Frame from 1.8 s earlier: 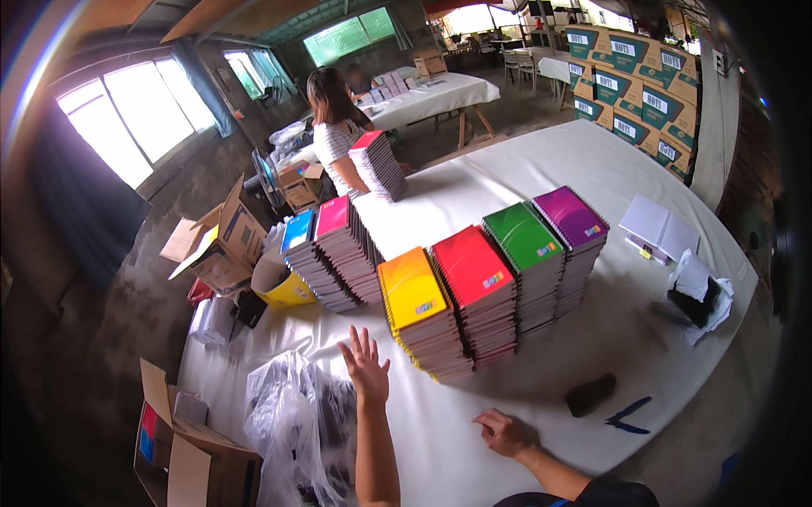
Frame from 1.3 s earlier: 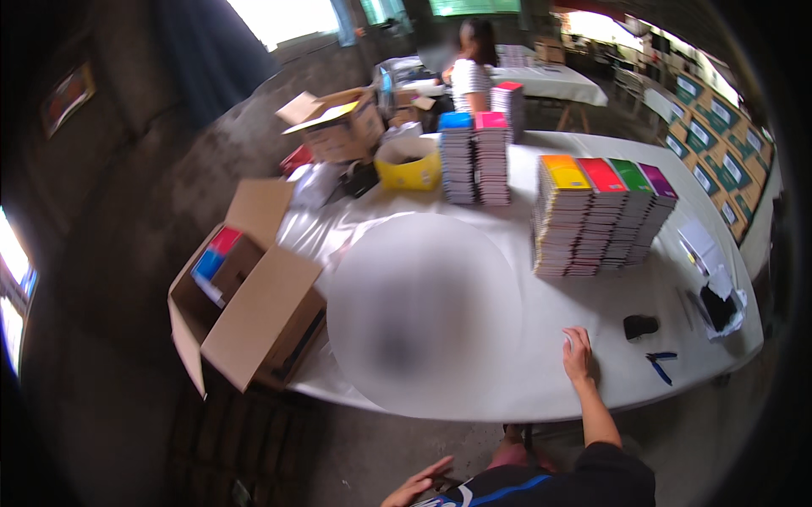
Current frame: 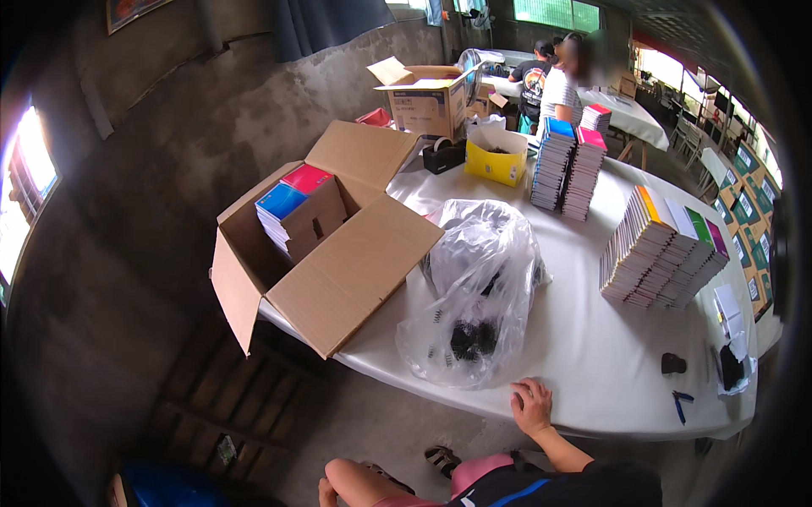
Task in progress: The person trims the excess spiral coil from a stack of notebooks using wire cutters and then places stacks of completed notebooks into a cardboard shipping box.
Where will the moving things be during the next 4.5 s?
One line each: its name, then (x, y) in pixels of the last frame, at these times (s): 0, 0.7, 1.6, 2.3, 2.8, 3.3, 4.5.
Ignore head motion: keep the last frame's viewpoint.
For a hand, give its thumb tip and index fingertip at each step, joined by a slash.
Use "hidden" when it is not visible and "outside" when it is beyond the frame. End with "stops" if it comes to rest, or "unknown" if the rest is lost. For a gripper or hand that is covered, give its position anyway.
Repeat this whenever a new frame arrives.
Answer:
large open cardboard box: (317, 247) (317, 247) (317, 247) (322, 240) (326, 239) (294, 220) (317, 222)
left hand: (348, 442)/(348, 442) (360, 461)/(346, 455) (351, 444)/(355, 449) (230, 302)/(221, 240) (251, 284)/(258, 245) (222, 254)/(242, 209) unknown
right hand: (513, 399)/(514, 387) (528, 387)/(524, 375) (531, 393)/(529, 378) (356, 262)/(367, 240) (296, 266)/(317, 236) (351, 196)/(372, 238) (348, 240)/(339, 249)

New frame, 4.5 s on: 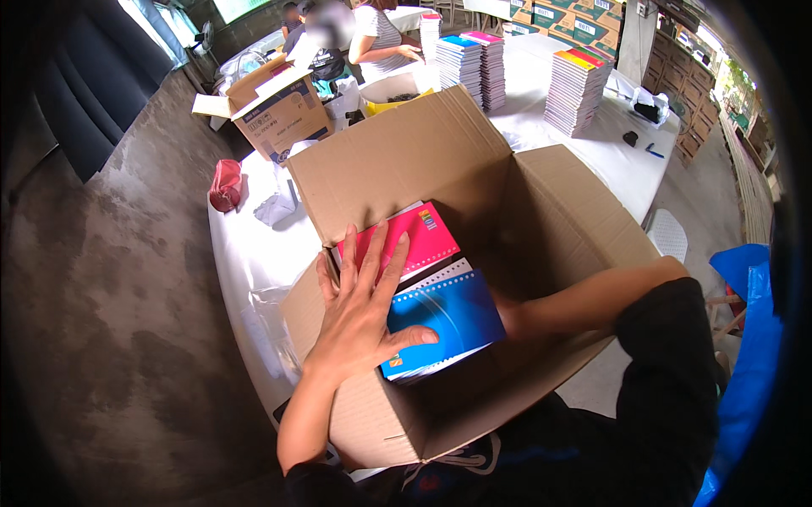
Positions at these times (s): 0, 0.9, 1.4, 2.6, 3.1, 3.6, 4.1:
stack of pink spiral notebooks: (403, 246) (401, 242) (394, 233) (384, 243) (380, 246) stops
right hand: (464, 269)/(435, 298) (409, 219)/(381, 241) (407, 204)/(391, 231) (409, 232)/(398, 246) (415, 232)/(399, 257) (413, 231)/(397, 255) (412, 224)/(392, 236)

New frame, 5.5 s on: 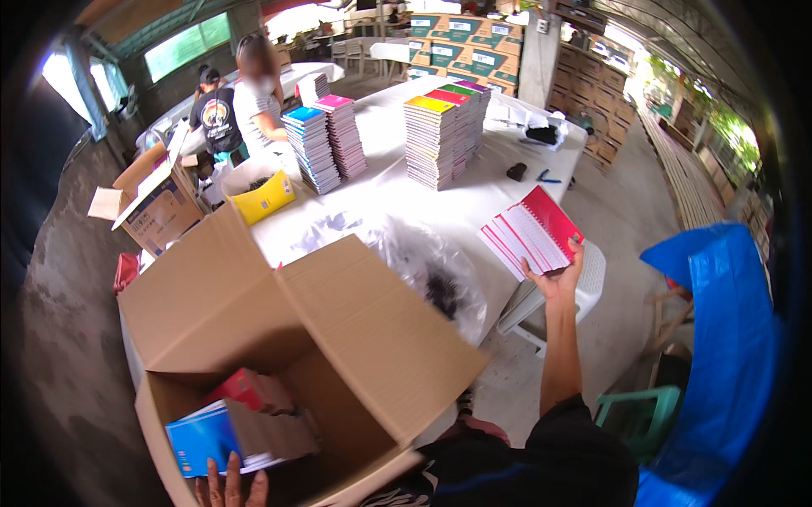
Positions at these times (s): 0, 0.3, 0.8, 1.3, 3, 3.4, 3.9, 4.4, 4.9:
stack of pink spiral notebooks: (533, 236) (510, 193) (487, 192) (492, 192) (474, 186) stops
stack of pink spiral notebooks: (244, 390) (244, 390) (244, 390) (244, 390) (257, 392) (244, 390) (241, 388) (242, 388) (227, 390)
left hand: outside/(253, 473) (366, 505)/(299, 455) (359, 493)/(310, 463) (368, 506)/(322, 499) (240, 477)/(208, 408) (236, 473)/(198, 404) (233, 473)/(197, 406) (231, 474)/(196, 407) (231, 481)/(204, 414)
right hand: (571, 239)/(552, 231) (534, 185)/(522, 188) (505, 176)/(499, 185) (524, 172)/(514, 179) (256, 377)/(270, 390) (242, 382)/(250, 393) (235, 380)/(242, 391) (265, 411)/(255, 400) (221, 377)/(234, 386)

